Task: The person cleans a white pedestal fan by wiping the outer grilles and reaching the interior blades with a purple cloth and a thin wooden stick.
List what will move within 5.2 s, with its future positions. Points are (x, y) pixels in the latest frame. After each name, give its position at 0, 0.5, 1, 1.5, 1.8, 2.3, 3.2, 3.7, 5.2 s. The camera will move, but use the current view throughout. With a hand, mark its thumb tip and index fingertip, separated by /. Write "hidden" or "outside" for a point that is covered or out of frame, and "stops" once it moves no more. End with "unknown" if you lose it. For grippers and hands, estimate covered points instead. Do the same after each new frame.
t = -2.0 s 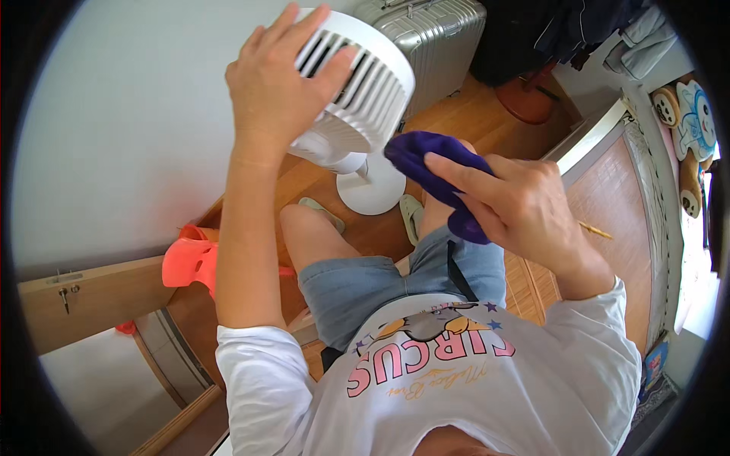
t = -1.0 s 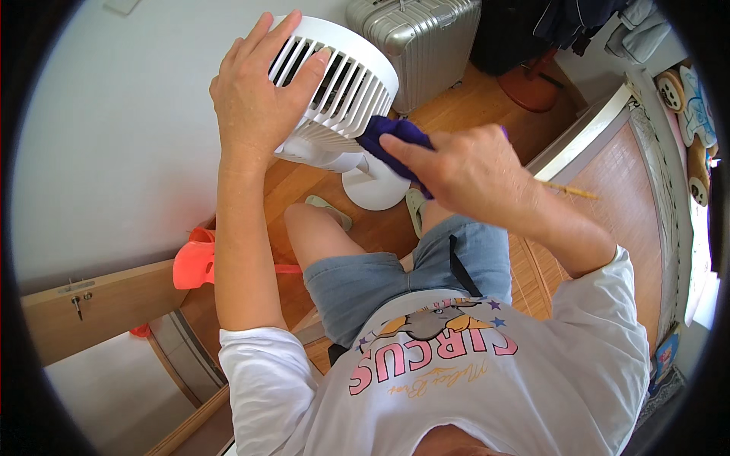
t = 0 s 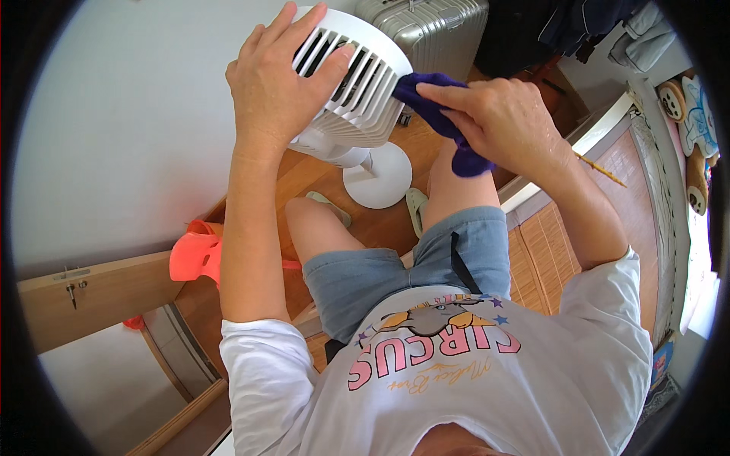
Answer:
white pedestal fan: (346, 84) (351, 84) (345, 83) (329, 88) (313, 80) (310, 82) (316, 81) (319, 80) (303, 89)
purple cloth: (438, 112) (463, 171) (455, 163) (454, 141) (438, 133) (406, 102) (451, 163) (401, 107) (375, 109)
thin wooden stick: (595, 166) (602, 158) (588, 141) (595, 177) (568, 182) (545, 146) (568, 172) (555, 149) (525, 166)
left hand: (342, 52)/(325, 10) (351, 53)/(333, 11) (337, 42)/(308, 6) (322, 41)/(285, 0) (294, 35)/(274, 8) (299, 38)/(276, 11) unknown
right hand: (451, 115)/(430, 90) (449, 113)/(429, 94) (428, 113)/(414, 92) (461, 109)/(432, 86) (437, 127)/(421, 105) (410, 105)/(385, 80) (437, 126)/(417, 112) (412, 117)/(405, 105) (393, 130)/(380, 122)

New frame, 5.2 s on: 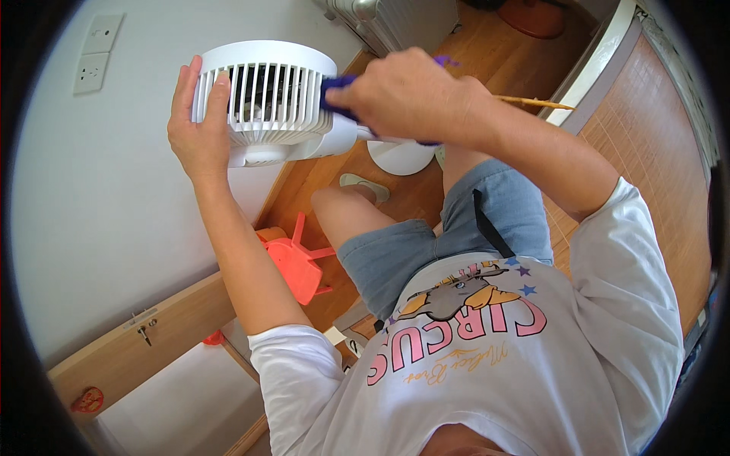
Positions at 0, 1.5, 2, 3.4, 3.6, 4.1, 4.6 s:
white pedestal fan: (267, 100) (266, 96) (263, 85) (256, 84) stops
purple cloth: (338, 93) (396, 159) (365, 89) (384, 154) (417, 130) (424, 142) (383, 114)
thin wooden stick: (527, 101) (527, 131) (532, 112) (517, 137) (520, 104) (531, 133) (511, 116)
left hand: (222, 75)/(198, 57) (222, 71)/(199, 55) (260, 141)/(196, 151) (270, 125)/(220, 129) stops
right hand: (364, 107)/(349, 103) (365, 133)/(343, 122) (372, 84)/(347, 72) (355, 126)/(332, 113) (359, 78)/(340, 68) (375, 96)/(356, 82) (357, 88)/(338, 73)

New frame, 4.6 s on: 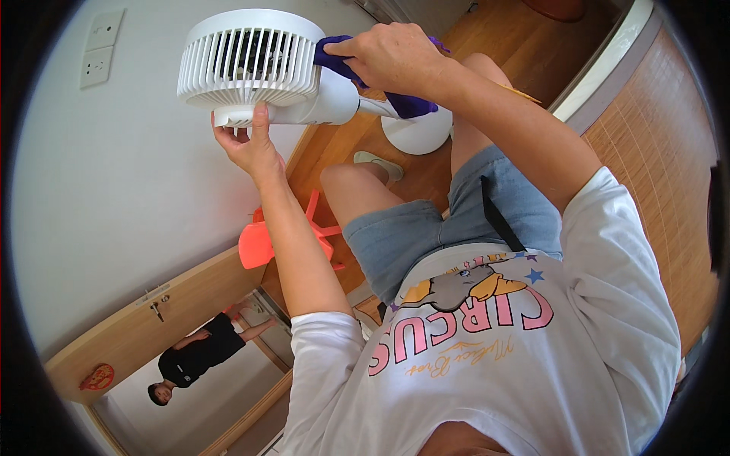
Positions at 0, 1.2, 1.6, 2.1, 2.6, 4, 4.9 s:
white pedestal fan: (251, 66) (247, 71) (246, 71) (245, 74) (241, 79) (238, 81) (203, 71)
purple cloth: (382, 91) (342, 63) (317, 98) (331, 101) (321, 57) (304, 113) (345, 105)
thin wooden stick: (520, 93) hidden hidden (485, 110) (490, 85) hidden hidden
left hand: (264, 106)/(220, 108) (252, 106)/(220, 109) (249, 105)/(220, 107) (248, 108)/(219, 109) (241, 110)/(214, 114) (258, 117)/(267, 109) (215, 114)/(242, 107)
right hand: (352, 65)/(333, 51) (356, 65)/(334, 55) (335, 111)/(313, 100) (341, 100)/(318, 92) (342, 66)/(318, 60) (323, 118)/(306, 111) (328, 81)/(301, 71)

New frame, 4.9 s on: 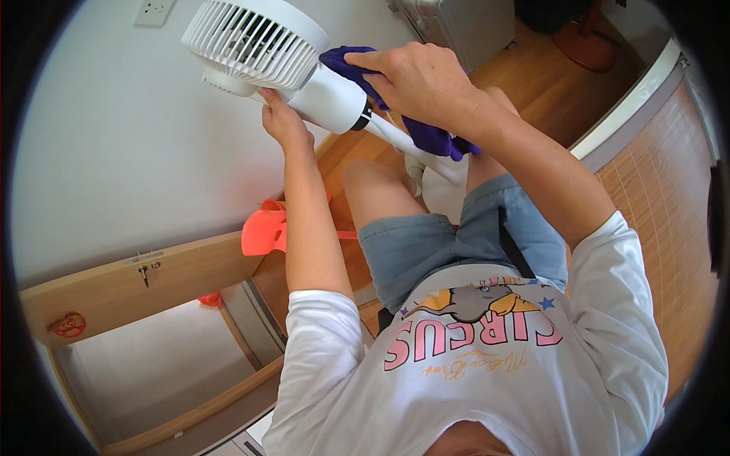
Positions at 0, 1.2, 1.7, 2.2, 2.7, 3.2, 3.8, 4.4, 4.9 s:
white pedestal fan: (255, 46) (248, 26) (252, 17) (248, 22) (249, 18) (241, 17) (237, 19) (218, 26) (218, 26)
purple cloth: (388, 103) (301, 77) (359, 43) (319, 67) (355, 71) (418, 86) (403, 79) (377, 102) (347, 107)
thin wooden stick: hidden (485, 101) hidden hidden hidden hidden (477, 138) (455, 128) (496, 132)
left hand: (258, 88)/(284, 89) (258, 53)/(283, 69) (260, 45)/(285, 63) (261, 46)/(284, 66) (261, 46)/(284, 64) (257, 55)/(277, 68) (250, 55)/(258, 64) (318, 77)/(332, 79) (283, 89)/(278, 85)
right hand: (377, 77)/(354, 63) (322, 75)/(305, 67) (356, 28)/(339, 18) (326, 66)/(311, 56) (353, 60)/(333, 43) (415, 62)/(400, 43) (404, 45)/(387, 37) (384, 62)/(362, 65) (392, 90)/(378, 64)

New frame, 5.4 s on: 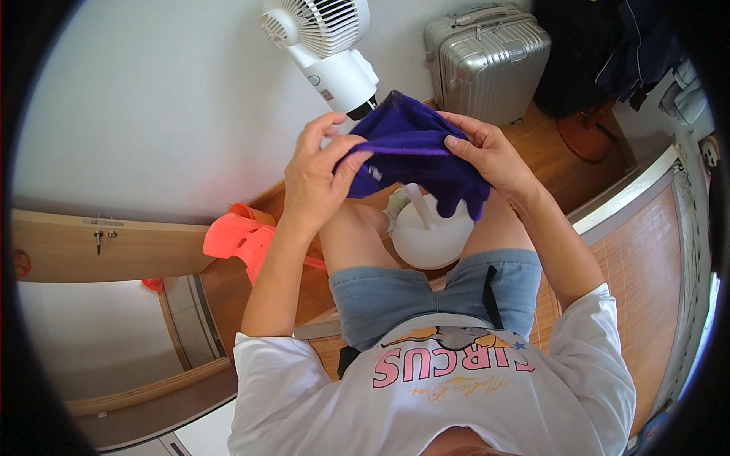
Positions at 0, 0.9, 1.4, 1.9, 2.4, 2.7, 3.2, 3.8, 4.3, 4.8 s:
purple cloth: (413, 154) (376, 158) (408, 196) (421, 162) (400, 141) (391, 131) (415, 88) (389, 99) (401, 88) (397, 104)
thin wooden stick: (512, 179) (496, 108) (522, 144) hidden hidden hidden hidden hidden hidden hidden
left hand: (362, 154)/(356, 139) (315, 111)/(339, 116) (373, 117)/(396, 129) (391, 124)/(400, 124) (371, 76)/(382, 88) (356, 68)/(368, 79) (340, 69)/(306, 69) (348, 69)/(325, 69) (351, 66)/(327, 68) (354, 63)/(338, 63)
right hand: (443, 142)/(430, 120) (487, 128)/(473, 111) (455, 178)/(453, 179) (428, 166)/(415, 173) (409, 150)/(406, 85) (387, 138)/(379, 83) (399, 64)/(386, 36) (370, 65)/(357, 43) (382, 62)/(366, 36) (388, 81)/(376, 56)

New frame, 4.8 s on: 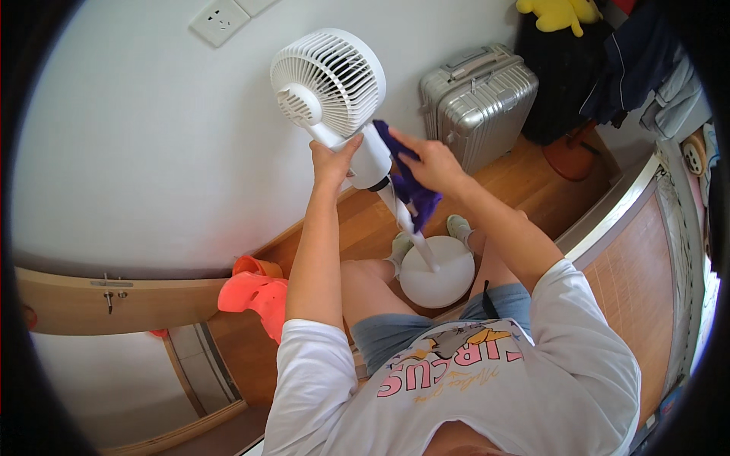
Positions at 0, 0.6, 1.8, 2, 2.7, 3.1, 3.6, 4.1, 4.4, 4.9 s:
white pedestal fan: (328, 82) (324, 86) (327, 87) (325, 88) (329, 91) (327, 92) (347, 91) (366, 128) (356, 156) (356, 174)
purple cloth: (408, 180) (367, 181) (365, 172) (382, 182) (403, 185) (396, 177) (429, 189) (464, 247) (446, 238) (436, 243)
thin wooden stick: hidden hidden hidden hidden hidden hidden (489, 247) (500, 283) (506, 303) (495, 301)
left hand: (363, 138)/(346, 135) (354, 140)/(332, 139) (352, 143)/(336, 139) (352, 143)/(336, 138) (356, 149)/(338, 137) (354, 141)/(337, 135) (359, 142)/(350, 155) (373, 188)/(360, 191) (380, 203)/(364, 205) (386, 215)/(362, 219)
right hand: (398, 159)/(385, 133) (372, 172)/(358, 149) (364, 160)/(354, 134) (377, 169)/(365, 144) (374, 148)/(365, 126) (391, 170)/(376, 146) (422, 174)/(415, 141) (453, 226)/(447, 190) (443, 232)/(438, 196) (434, 234)/(428, 200)

